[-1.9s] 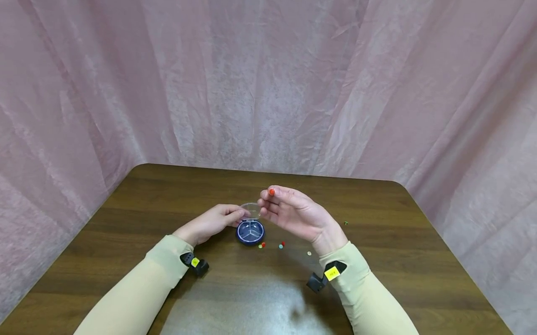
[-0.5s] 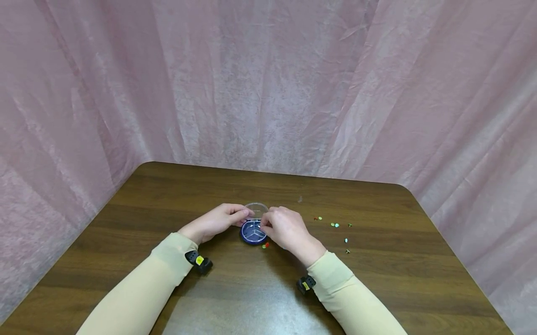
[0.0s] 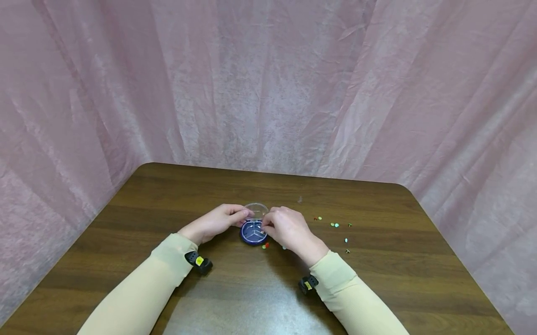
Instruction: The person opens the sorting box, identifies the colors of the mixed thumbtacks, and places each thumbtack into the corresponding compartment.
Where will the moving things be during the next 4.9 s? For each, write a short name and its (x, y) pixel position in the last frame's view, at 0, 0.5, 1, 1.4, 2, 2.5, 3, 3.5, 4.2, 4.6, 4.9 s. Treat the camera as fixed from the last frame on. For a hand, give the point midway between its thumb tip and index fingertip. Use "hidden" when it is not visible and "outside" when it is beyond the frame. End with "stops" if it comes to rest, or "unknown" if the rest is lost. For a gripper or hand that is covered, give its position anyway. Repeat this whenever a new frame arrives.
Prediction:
red thumbtack: hidden hidden hidden hidden hidden hidden hidden (270, 217) (282, 197) (288, 196) hidden
right hand: (262, 227) (268, 242) (267, 244) (274, 237) (279, 237) (277, 238) (279, 236) (270, 216) (280, 199) (287, 200) unknown

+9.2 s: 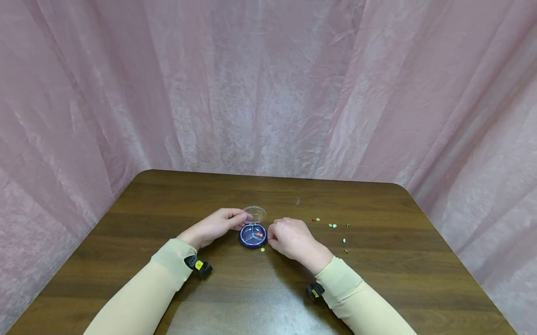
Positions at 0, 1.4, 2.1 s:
right hand: (270, 240) (271, 211) unknown

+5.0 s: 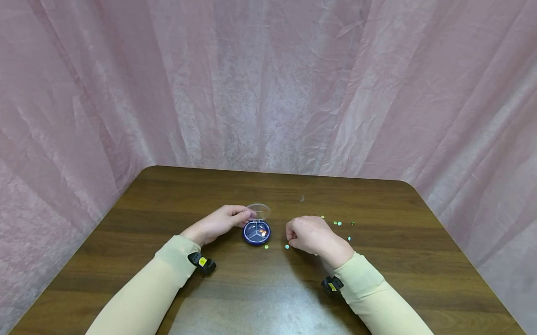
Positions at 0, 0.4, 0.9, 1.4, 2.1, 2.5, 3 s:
red thumbtack: hidden hidden hidden (290, 243) (284, 232) (280, 226) hidden
right hand: (290, 241) (291, 239) (291, 240) (291, 238) (288, 235) (279, 227) unknown

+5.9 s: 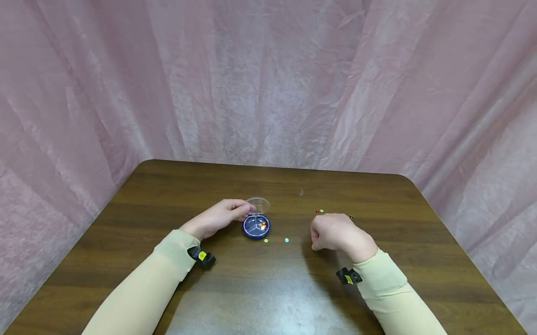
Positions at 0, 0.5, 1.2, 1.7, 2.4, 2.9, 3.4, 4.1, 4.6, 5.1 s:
mint green thumbtack: (315, 248) hidden hidden (297, 230) (291, 201) (298, 198) (275, 212) hidden hidden (261, 232)
right hand: (317, 244) (321, 242) (318, 240) (300, 229) (289, 205) (297, 203) (274, 215) (262, 226) (262, 228) (275, 223)

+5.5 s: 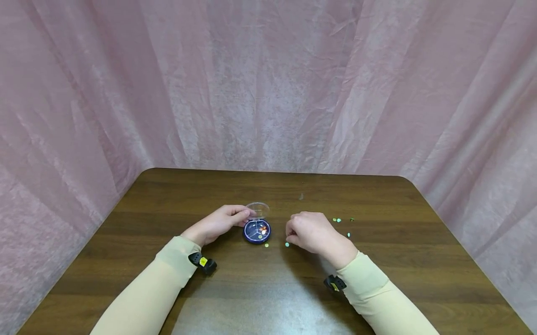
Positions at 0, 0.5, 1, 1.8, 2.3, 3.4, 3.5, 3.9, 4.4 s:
mint green thumbtack: (287, 245) (287, 244) (285, 245) (284, 243) (283, 243) (277, 206) (283, 203) (287, 203) hidden
right hand: (289, 239) (289, 243) (286, 243) (287, 241) (286, 241) (275, 210) (280, 207) (285, 207) unknown

